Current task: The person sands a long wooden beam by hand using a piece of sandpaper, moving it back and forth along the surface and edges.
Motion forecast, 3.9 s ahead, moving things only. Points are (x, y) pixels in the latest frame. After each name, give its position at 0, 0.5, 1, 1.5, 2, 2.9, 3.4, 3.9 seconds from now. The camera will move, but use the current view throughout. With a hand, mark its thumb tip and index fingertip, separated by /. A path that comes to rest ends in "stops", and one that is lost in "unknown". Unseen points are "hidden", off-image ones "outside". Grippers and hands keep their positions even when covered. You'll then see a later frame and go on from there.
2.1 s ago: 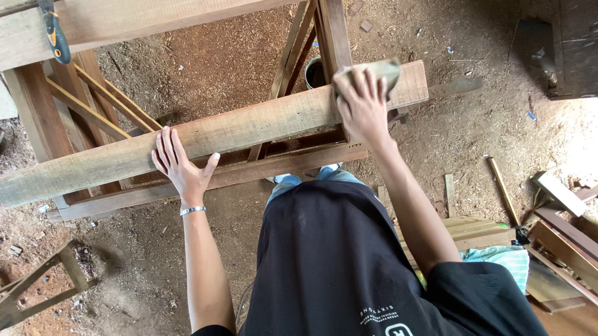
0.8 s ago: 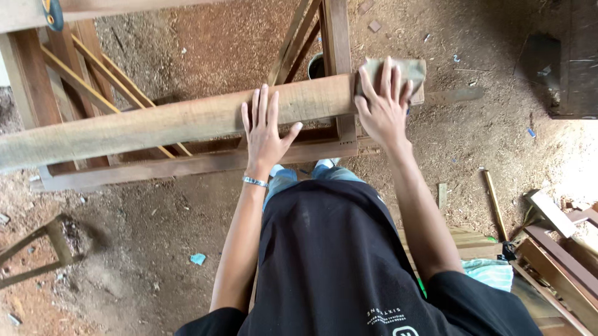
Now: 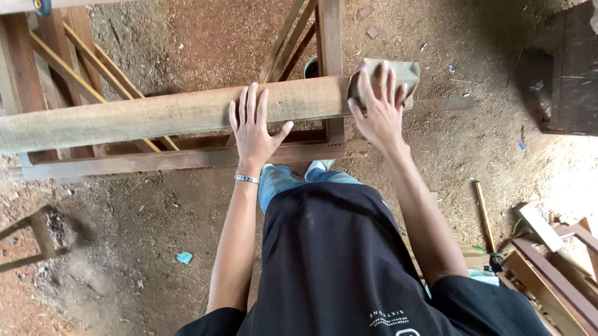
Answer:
folded olive-grey sandpaper: (384, 83) (390, 80) (388, 81) (387, 85) (386, 80) (390, 93) (356, 112) (375, 114)
right hand: (351, 101)/(366, 65) (357, 99)/(375, 62) (354, 98)/(376, 58) (352, 99)/(380, 55) (349, 90)/(390, 51) (358, 108)/(391, 71) (343, 127)/(347, 100) (358, 127)/(365, 102)

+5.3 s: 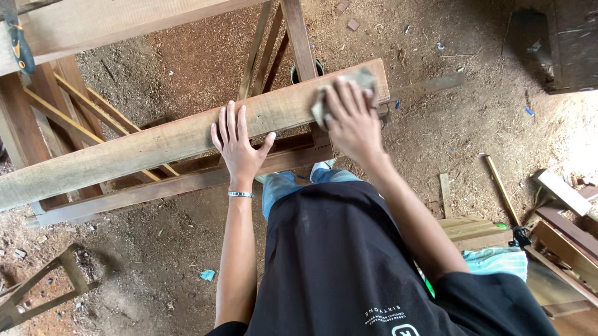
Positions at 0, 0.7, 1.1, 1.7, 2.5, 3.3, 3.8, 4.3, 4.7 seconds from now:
folded olive-grey sandpaper: (344, 96) (373, 69) (369, 82) (364, 74) (300, 92) (292, 88) (273, 91) (251, 99) (221, 111)
left hand: (275, 132)/(241, 105) (273, 131)/(240, 105) (272, 133)/(238, 106) (269, 132)/(234, 105) (262, 133)/(226, 108) (189, 164)/(141, 131) (185, 152)/(138, 123) (180, 151)/(134, 121) (180, 153)/(132, 123)
right hand: (332, 114)/(332, 86) (353, 80)/(360, 52) (346, 97)/(351, 67) (341, 88)/(346, 57) (285, 115)/(284, 86) (272, 102)/(271, 75) (255, 106)/(254, 79) (233, 112)/(232, 87) (213, 136)/(201, 115)

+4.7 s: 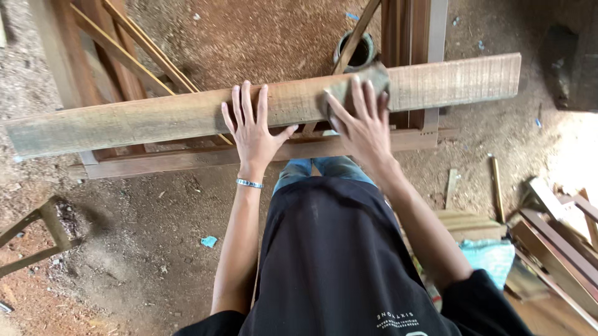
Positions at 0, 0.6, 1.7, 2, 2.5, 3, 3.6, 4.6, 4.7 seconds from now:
folded olive-grey sandpaper: (357, 91) (363, 91) (320, 94) (303, 97) (306, 83) (242, 94) (213, 87) (238, 116) (235, 113)
left hand: (297, 128)/(263, 85) (302, 132)/(270, 89) (274, 139)/(233, 97) (119, 133)/(101, 120) (63, 110)/(34, 97) (78, 112)/(45, 96) (78, 114)/(51, 97) (76, 113)/(43, 95) (117, 125)/(90, 100)
right hand: (336, 116)/(332, 91) (340, 122)/(334, 98) (300, 117)/(295, 91) (278, 110)/(279, 82) (279, 90)/(288, 63) (217, 114)/(219, 85) (192, 110)/(185, 83) (220, 136)/(214, 110) (220, 136)/(213, 108)

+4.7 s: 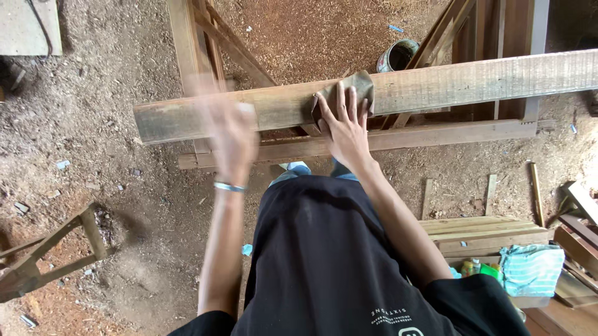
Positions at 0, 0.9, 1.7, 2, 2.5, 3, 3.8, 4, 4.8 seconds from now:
folded olive-grey sandpaper: (343, 97) (364, 87) (360, 87) (313, 85) (253, 112) (242, 117) (268, 94) (267, 109) (209, 112)
left hand: (245, 107)/(220, 83) (398, 102)/(389, 69) (391, 104)/(387, 77) (347, 81)/(336, 60) (281, 97)/(266, 81) (267, 110)/(253, 91) (302, 97)/(293, 74) (295, 122)/(296, 102) (237, 104)/(223, 85)
right hand: (324, 120)/(321, 93) (430, 42)/(427, 34) (412, 51)/(405, 46) (416, 49)/(409, 46) (414, 50)/(409, 53) (419, 47)/(412, 54) (345, 61)/(348, 62) (348, 60)/(350, 60) (343, 65)/(345, 63)

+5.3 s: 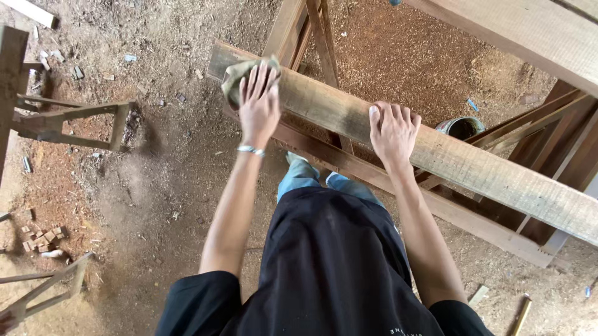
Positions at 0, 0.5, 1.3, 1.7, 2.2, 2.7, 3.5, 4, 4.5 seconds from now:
folded olive-grey sandpaper: (250, 81) (225, 84) (238, 82) (209, 73) (261, 85) (259, 88) (293, 110) (291, 109) (293, 103)
left hand: (274, 86)/(275, 66) (255, 89)/(256, 68) (267, 97)/(265, 73) (246, 81)/(239, 59) (253, 98)/(267, 86) (275, 108)/(275, 83) (281, 133)/(292, 100) (267, 111)/(260, 74) (314, 127)/(318, 99)
right hand: (374, 107)/(379, 104) (383, 114)/(388, 111) (387, 115)/(393, 117) (386, 117)/(389, 119) (388, 118)/(396, 121) (389, 117)/(395, 120) (397, 115)/(393, 115) (368, 106)/(368, 104) (368, 106)/(369, 104)

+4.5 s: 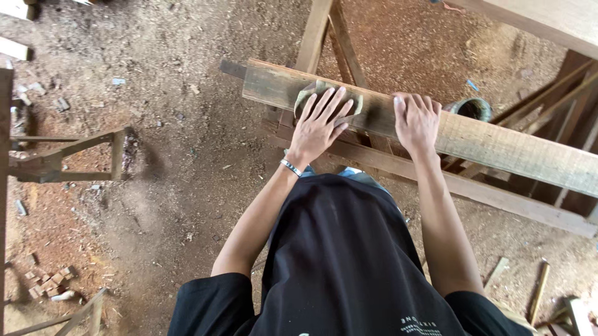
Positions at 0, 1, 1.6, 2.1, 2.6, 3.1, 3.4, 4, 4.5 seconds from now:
folded olive-grey sandpaper: (328, 104) (282, 84) (290, 92) (282, 91) (252, 86) (258, 87) (257, 101) (245, 86) (265, 95)
left hand: (350, 125)/(352, 96) (310, 93)/(308, 69) (315, 110)/(313, 87) (307, 102)/(303, 77) (287, 91)/(277, 70) (291, 89)/(281, 68) (279, 112)/(277, 91) (272, 94)/(266, 70) (287, 111)/(285, 87)

